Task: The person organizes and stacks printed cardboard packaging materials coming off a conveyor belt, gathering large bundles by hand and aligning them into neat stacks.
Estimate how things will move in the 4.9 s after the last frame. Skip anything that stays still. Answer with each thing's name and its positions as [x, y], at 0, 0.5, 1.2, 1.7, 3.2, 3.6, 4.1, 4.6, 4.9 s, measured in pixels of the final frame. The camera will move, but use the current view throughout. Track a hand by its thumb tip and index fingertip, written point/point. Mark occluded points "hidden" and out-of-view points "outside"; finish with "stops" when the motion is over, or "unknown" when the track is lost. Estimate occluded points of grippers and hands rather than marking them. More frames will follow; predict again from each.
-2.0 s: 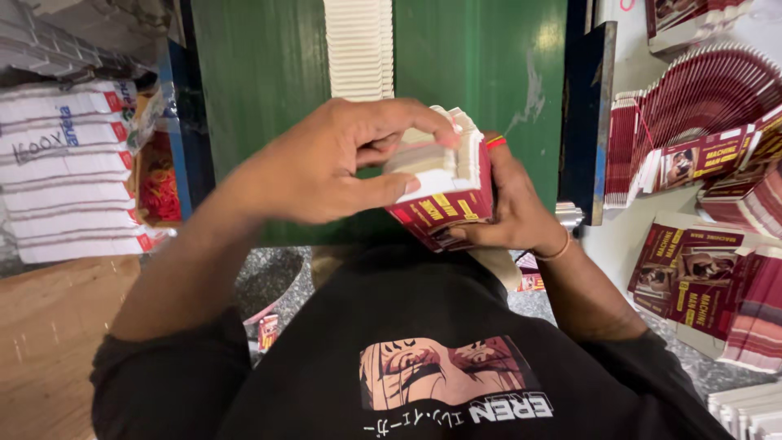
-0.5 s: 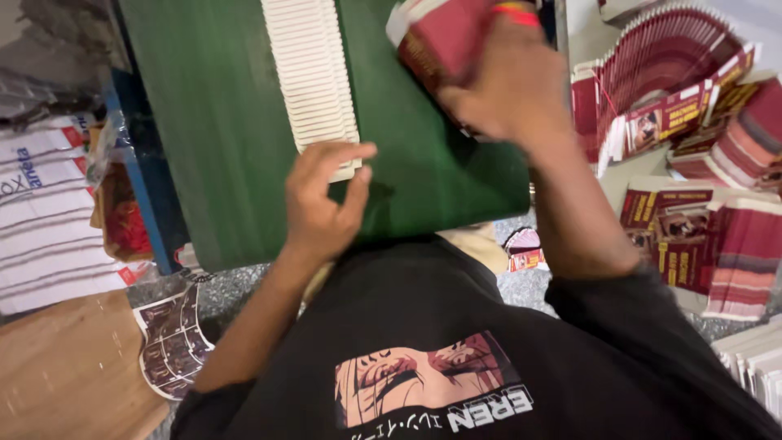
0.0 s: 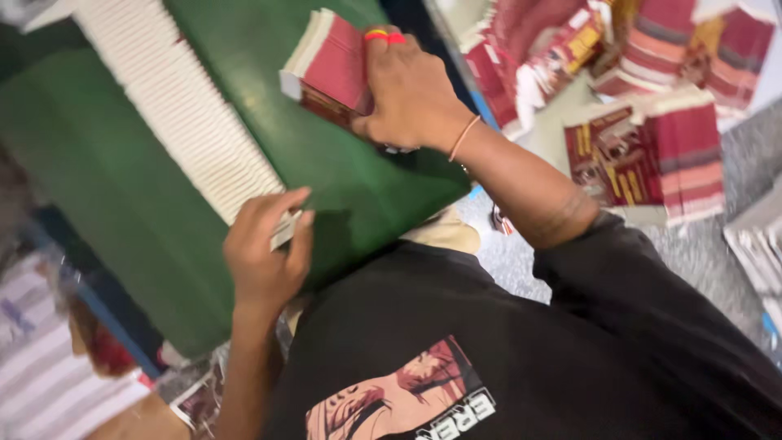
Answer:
bundle of maroon folded cartons: [336, 73] hidden hidden hidden hidden hidden outside stops
bundle of maroon folded cartons: [189, 116] [189, 116] [189, 116] [205, 158] [241, 74] [255, 54] [249, 45] [246, 28] [255, 29]
left hand: [308, 211]/[302, 195] [223, 311]/[214, 305] [251, 289]/[217, 267] [174, 182]/[168, 172] [219, 20]/[239, 22] [270, 27]/[210, 7] [235, 26]/outside outside [208, 17]/outside
right hand: [355, 121]/[375, 44] [526, 6]/outside [309, 208]/[295, 194] unknown

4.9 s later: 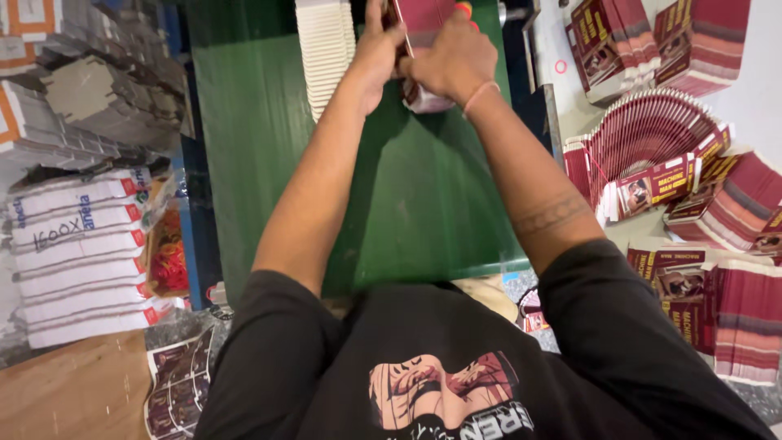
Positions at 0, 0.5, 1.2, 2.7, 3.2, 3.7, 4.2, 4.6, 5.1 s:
bundle of maroon folded cartons: [428, 49] [438, 191] [446, 261] [439, 176] [481, 166] [499, 179] [553, 107] hidden hidden
left hand: [405, 27]/outside [428, 221]/[438, 147] [414, 239]/[427, 244] [420, 250]/[403, 237] [385, 218]/[377, 198] [471, 205]/[474, 116] [440, 211]/[430, 158] [369, 207]/[365, 191] [325, 214]/[298, 187]
right hand: [403, 68]/[468, 20] [448, 228]/[455, 162] [485, 287]/[431, 219] [447, 189]/[427, 187] [477, 177]/[480, 151] [495, 199]/[541, 129] [561, 174]/[591, 156] [576, 142]/[604, 117] [407, 192]/[392, 175]

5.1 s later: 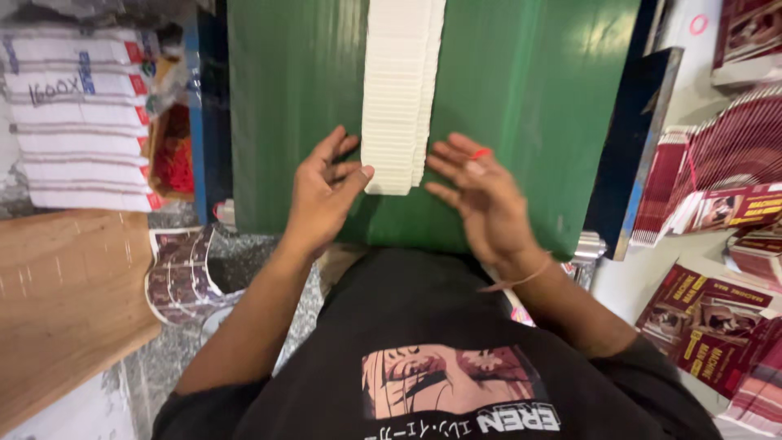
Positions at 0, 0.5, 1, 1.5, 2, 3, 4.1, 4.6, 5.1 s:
bundle of maroon folded cartons: [401, 95] [396, 49] [379, 95] outside outside outside [480, 218] [511, 250] [508, 241]
left hand: [368, 165]/[340, 123] [381, 48]/[356, 28] [378, 110]/[365, 50] [514, 30]/outside outside outside [429, 138]/[449, 127] [449, 216]/[463, 219] [430, 189]/[456, 197]

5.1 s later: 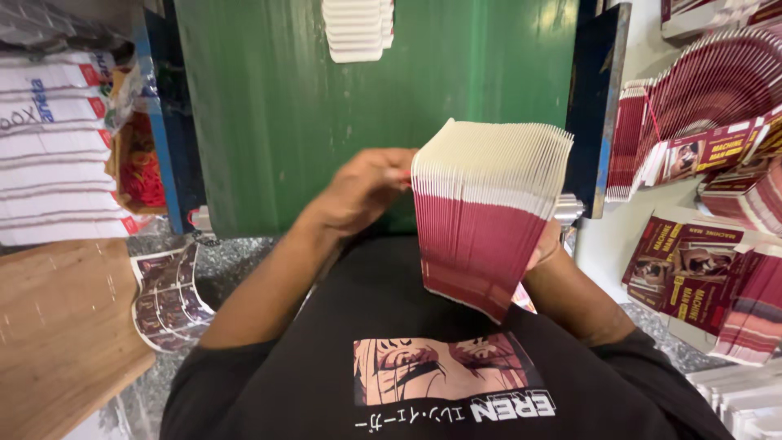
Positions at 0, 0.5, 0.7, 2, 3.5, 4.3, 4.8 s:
bundle of maroon folded cartons: [486, 214] [463, 210] [491, 194] [477, 138] hidden hidden hidden
left hand: [406, 173]/[432, 178] [412, 168]/[412, 170] [398, 170]/[401, 169] [457, 216]/[457, 197] [467, 211]/[479, 194] [397, 209]/[396, 207] [301, 160]/[288, 130]
right hand: [523, 259]/[489, 143] [500, 235]/[453, 144] [521, 155]/[472, 138] [488, 173]/[463, 149] [720, 361]/[721, 359] [414, 210]/[407, 209] [436, 156]/[428, 128]

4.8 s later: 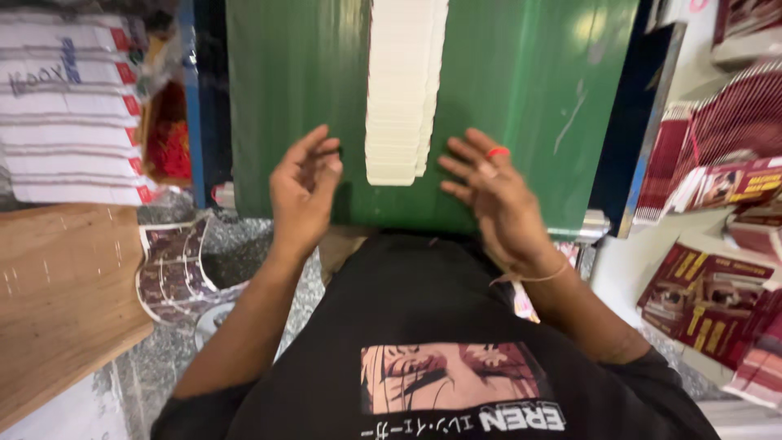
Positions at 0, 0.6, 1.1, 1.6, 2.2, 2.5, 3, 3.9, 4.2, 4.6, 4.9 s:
bundle of maroon folded cartons: [404, 92] [377, 58] [383, 69] outside outside outside outside [485, 242] [493, 261] [499, 244] [516, 228]
left hand: [337, 160]/[325, 128] [380, 84]/[360, 65] [385, 89]/[366, 33] [495, 27]/outside outside outside outside [416, 122]/[435, 112] [450, 224]/[461, 217] [446, 201]/[462, 211] [378, 147]/[388, 157]
right hand: [480, 164]/[468, 134] [395, 12]/outside [402, 51]/outside outside outside [468, 56]/outside outside [488, 279]/[483, 200] [530, 298]/[478, 221] [533, 209]/[482, 188] [545, 273]/[511, 168]

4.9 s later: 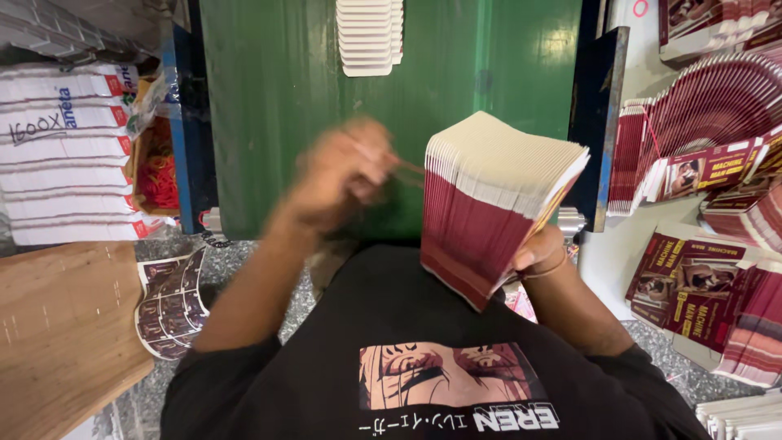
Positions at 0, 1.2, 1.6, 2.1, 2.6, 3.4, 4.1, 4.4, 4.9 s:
bundle of maroon folded cartons: [491, 208] [491, 122] [543, 115] [533, 121] hidden hidden hidden hidden hidden
bundle of maroon folded cartons: [369, 37] [369, 37] [369, 37] [369, 37] [369, 37] [345, 51] outside [378, 116] outside
left hand: [362, 141]/[371, 150] [451, 203]/[439, 183] [388, 153]/[390, 143] [404, 164]/[407, 158] [391, 164]/[394, 158] [364, 129]/[334, 90] outside [379, 175]/[362, 103] outside
right hand: [524, 255]/[489, 157] [504, 127]/[489, 121] [532, 129]/[553, 88] [534, 180]/[577, 144] unknown

